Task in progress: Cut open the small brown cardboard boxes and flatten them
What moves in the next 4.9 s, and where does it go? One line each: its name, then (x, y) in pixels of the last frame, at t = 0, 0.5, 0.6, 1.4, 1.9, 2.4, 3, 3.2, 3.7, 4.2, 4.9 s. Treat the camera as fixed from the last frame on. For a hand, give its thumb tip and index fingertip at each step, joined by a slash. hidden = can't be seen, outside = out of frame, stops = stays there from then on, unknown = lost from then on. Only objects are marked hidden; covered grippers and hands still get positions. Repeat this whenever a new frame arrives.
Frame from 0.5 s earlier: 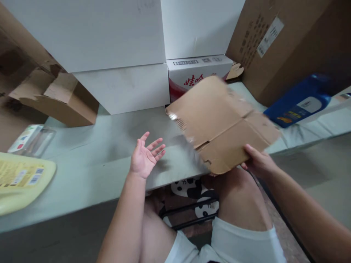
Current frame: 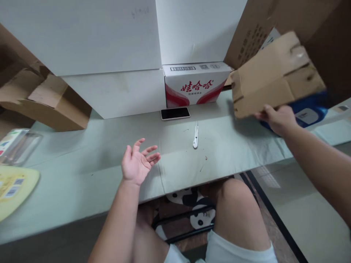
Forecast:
small brown cardboard box: (227, 101) (233, 75) stops
small brown cardboard box: (48, 101) (48, 101) (48, 101) (55, 108) (74, 123) (138, 170) (166, 149) (166, 150) (167, 154) (157, 129) (165, 154)
left hand: (130, 143)/(143, 141) (113, 147)/(132, 147) (107, 149)/(127, 149) (74, 155)/(75, 167) (33, 186)/(42, 186) (46, 165)/(67, 154) (106, 147)/(124, 150) (115, 145)/(126, 144) (134, 142)/(140, 136) unknown

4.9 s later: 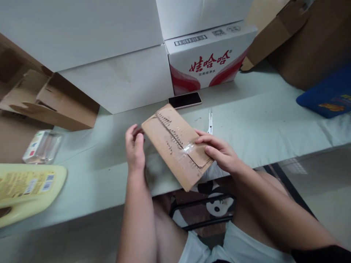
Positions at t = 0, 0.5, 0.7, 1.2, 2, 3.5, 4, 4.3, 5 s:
small brown cardboard box: (177, 146) (173, 159) (172, 158) (175, 149) (177, 148) (170, 152) (152, 170) (161, 165) (171, 130)
white utility knife: (211, 123) (211, 123) (210, 124) (221, 119) (218, 174) (217, 124) (216, 131) stops
left hand: (146, 134)/(145, 130) (139, 143)/(138, 133) (136, 143)/(137, 133) (139, 142)/(141, 132) (140, 140)/(143, 131) (125, 139)/(135, 141) unknown
right hand: (202, 149)/(194, 145) (205, 140)/(206, 136) (207, 140)/(209, 140) (216, 127)/(216, 122) (219, 174)/(218, 180) (206, 149)/(202, 146) (198, 171)/(180, 166) (203, 175)/(189, 148) (197, 153)/(206, 153)

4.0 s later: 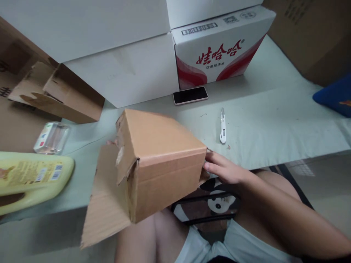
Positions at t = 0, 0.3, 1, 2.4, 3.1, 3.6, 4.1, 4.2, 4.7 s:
small brown cardboard box: (156, 164) (165, 159) (176, 124) (172, 144) (165, 127) (331, 76) outside hidden hidden
right hand: (202, 168)/(184, 162) (208, 172)/(193, 144) (202, 149)/(210, 150) (220, 128)/(216, 130) (207, 142)/(208, 148) (334, 122)/(343, 127) (285, 56)/(288, 54) (266, 67)/(267, 67) (187, 101)/(183, 100)

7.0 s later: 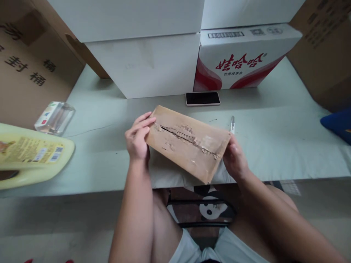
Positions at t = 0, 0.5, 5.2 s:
small brown cardboard box: (188, 142) (175, 101) (166, 151)
left hand: (147, 129)/(153, 121) (141, 121)/(161, 125) (123, 133)/(124, 143)
right hand: (229, 144)/(215, 132) (204, 159)/(204, 131) (219, 172)/(207, 147)

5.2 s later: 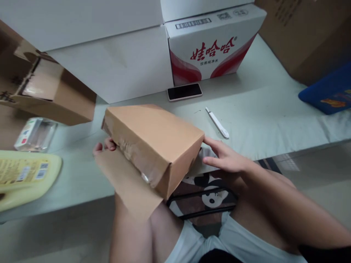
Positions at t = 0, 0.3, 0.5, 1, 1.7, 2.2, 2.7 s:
small brown cardboard box: (152, 150) (187, 125) (198, 112) (193, 114) (190, 135) (168, 120) (170, 123)
left hand: (102, 139)/(108, 149) (113, 128)/(126, 126) (136, 123)/(148, 125) (146, 121)/(160, 117) unknown
right hand: (200, 161)/(189, 139) (203, 152)/(205, 125) (199, 143)/(203, 130) (202, 140)/(208, 133) (235, 120)/(228, 125) (224, 123)/(217, 125) (216, 136)/(215, 137)

